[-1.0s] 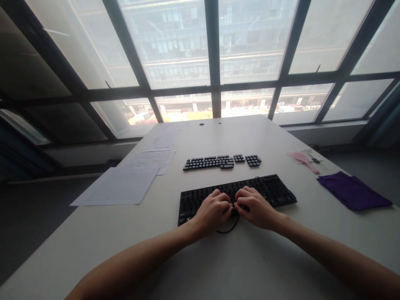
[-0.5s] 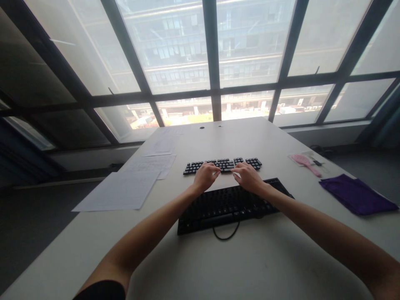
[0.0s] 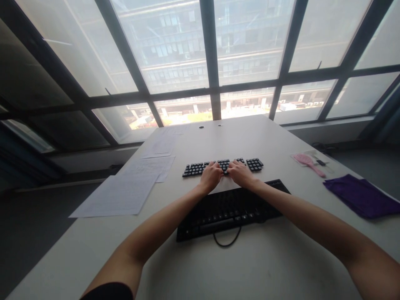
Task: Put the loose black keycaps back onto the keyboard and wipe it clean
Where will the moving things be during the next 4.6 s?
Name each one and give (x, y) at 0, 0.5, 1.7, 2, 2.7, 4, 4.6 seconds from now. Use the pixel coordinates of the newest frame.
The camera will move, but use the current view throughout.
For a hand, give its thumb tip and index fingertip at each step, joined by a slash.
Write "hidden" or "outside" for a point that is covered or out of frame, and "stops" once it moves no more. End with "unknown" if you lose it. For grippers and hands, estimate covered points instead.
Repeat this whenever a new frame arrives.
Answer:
black keycap: (228, 172) (235, 176) (250, 208) (250, 209) stops
left hand: (223, 174)/(223, 176) (229, 184)/(230, 185) (243, 212)/(245, 216) (244, 213)/(245, 217) (246, 215)/(245, 218) (245, 214)/(252, 209) (247, 218)/(251, 213)
right hand: (230, 172)/(230, 175) (238, 177)/(236, 178) (255, 207)/(253, 211) (254, 208)/(253, 213) (254, 207)/(254, 214) (254, 205)/(251, 210) (255, 210)/(254, 214)

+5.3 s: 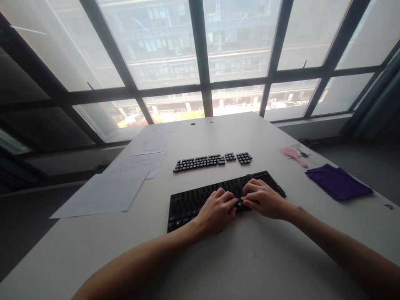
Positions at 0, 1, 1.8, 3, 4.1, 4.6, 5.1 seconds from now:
black keycap: hidden hidden hidden (248, 173) (259, 194) (258, 193) (260, 196)
black keycap: hidden hidden hidden (249, 164) (262, 192) stops
left hand: (236, 209)/(240, 203) (237, 213)/(241, 200) (233, 180)/(235, 178) (246, 173)/(247, 173) (259, 196)/(261, 197) (258, 194)/(258, 194) (260, 196)/(261, 199)
right hand: (244, 202)/(246, 205) (246, 199)/(243, 197) (250, 172)/(246, 170) (250, 165)/(250, 167) (264, 194)/(264, 197) (264, 193)/(264, 196) (268, 195)/(265, 198)

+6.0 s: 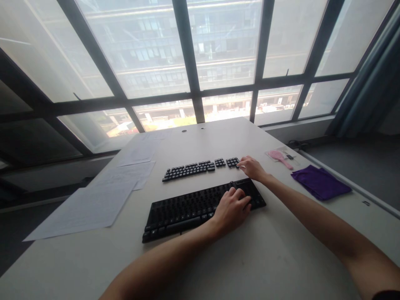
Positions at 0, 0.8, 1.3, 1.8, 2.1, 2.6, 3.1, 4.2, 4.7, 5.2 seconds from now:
black keycap: (238, 166) (245, 177) (255, 196) (255, 197) (254, 195) hidden hidden hidden hidden hidden
black keycap: hidden hidden hidden hidden hidden hidden (164, 181) (146, 228) (151, 232) (154, 232)
black keycap: hidden hidden hidden hidden hidden hidden (174, 177) (156, 216) (158, 229) (158, 230)
left hand: (250, 205)/(251, 200) (251, 209)/(251, 202) (251, 207)/(253, 201) (252, 208)/(252, 202) (251, 205)/(251, 200) (203, 182)/(205, 177) (164, 183)/(166, 178) (147, 230)/(150, 226) (151, 234)/(154, 233) (151, 236)/(155, 234)
right hand: (241, 166)/(237, 168) (247, 177)/(245, 178) (256, 195)/(256, 198) (264, 196)/(257, 202) (262, 193)/(255, 198) (240, 183)/(233, 186) (175, 179)/(175, 180) (161, 215)/(157, 217) (162, 228)/(158, 230) (164, 229)/(161, 235)

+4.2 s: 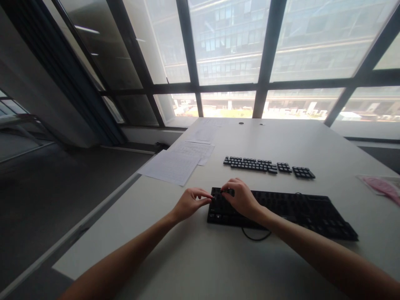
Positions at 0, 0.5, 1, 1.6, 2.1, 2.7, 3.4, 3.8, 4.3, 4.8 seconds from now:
black keycap: (212, 198) (217, 204) (218, 204) (218, 205) (218, 205) (218, 206) (219, 204) hidden hidden hidden
black keycap: (221, 192) (221, 203) (221, 204) (222, 205) (222, 205) (222, 206) (222, 203) hidden hidden hidden
left hand: (213, 200)/(214, 198) (216, 205)/(218, 205) (215, 206)/(218, 207) (216, 208)/(219, 209) (216, 207)/(219, 208) (216, 208)/(220, 208) (215, 203)/(218, 201) (225, 171)/(226, 169) (233, 166)/(235, 168) (230, 171)/(231, 170)
right hand: (225, 193)/(222, 193) (224, 205)/(222, 205) (225, 206)/(224, 210) (226, 207)/(222, 212) (226, 207)/(223, 212) (225, 209)/(225, 214) (225, 206)/(220, 204) (241, 168)/(238, 168) (237, 165)/(237, 168) (236, 169)/(235, 171)

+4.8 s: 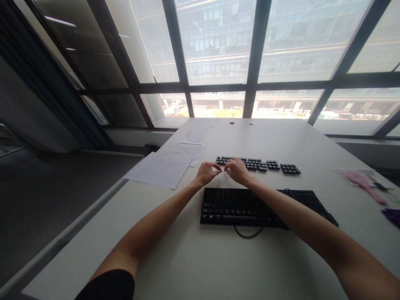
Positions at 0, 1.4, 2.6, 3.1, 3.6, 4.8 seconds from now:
black keycap: (221, 171) (219, 204) (221, 206) (220, 205) stops
black keycap: (226, 170) (224, 204) (224, 206) (223, 205) stops
left hand: (221, 171)/(222, 171) (219, 205)/(220, 206) (221, 209)/(221, 212) (220, 205)/(220, 211) (218, 201)/(220, 204) (218, 197)/(218, 206)
right hand: (227, 169)/(226, 172) (228, 204)/(226, 207) (226, 209)/(227, 214) (225, 209)/(225, 211) (223, 207)/(223, 208) (227, 206)/(223, 207)

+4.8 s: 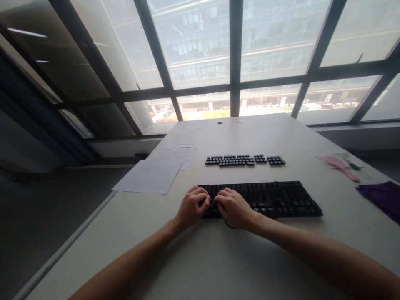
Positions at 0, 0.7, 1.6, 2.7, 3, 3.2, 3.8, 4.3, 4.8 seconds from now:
black keycap: hidden (220, 164) (218, 178) (221, 200) stops
black keycap: hidden (226, 164) (221, 174) (224, 200) stops
left hand: (209, 196)/(210, 204) (220, 165)/(222, 165) (217, 178)/(217, 178) (220, 201)/(222, 203) (220, 203)/(222, 205) (221, 203)/(222, 206) (220, 203)/(222, 206) (220, 203)/(222, 207) (221, 204)/(222, 209)
right hand: (219, 203)/(215, 205) (226, 164)/(226, 167) (223, 173)/(221, 176) (226, 200)/(223, 207) (224, 202)/(224, 207) (224, 204)/(222, 207) (223, 208)/(222, 207) (224, 205)/(222, 206) (224, 204)/(224, 208)

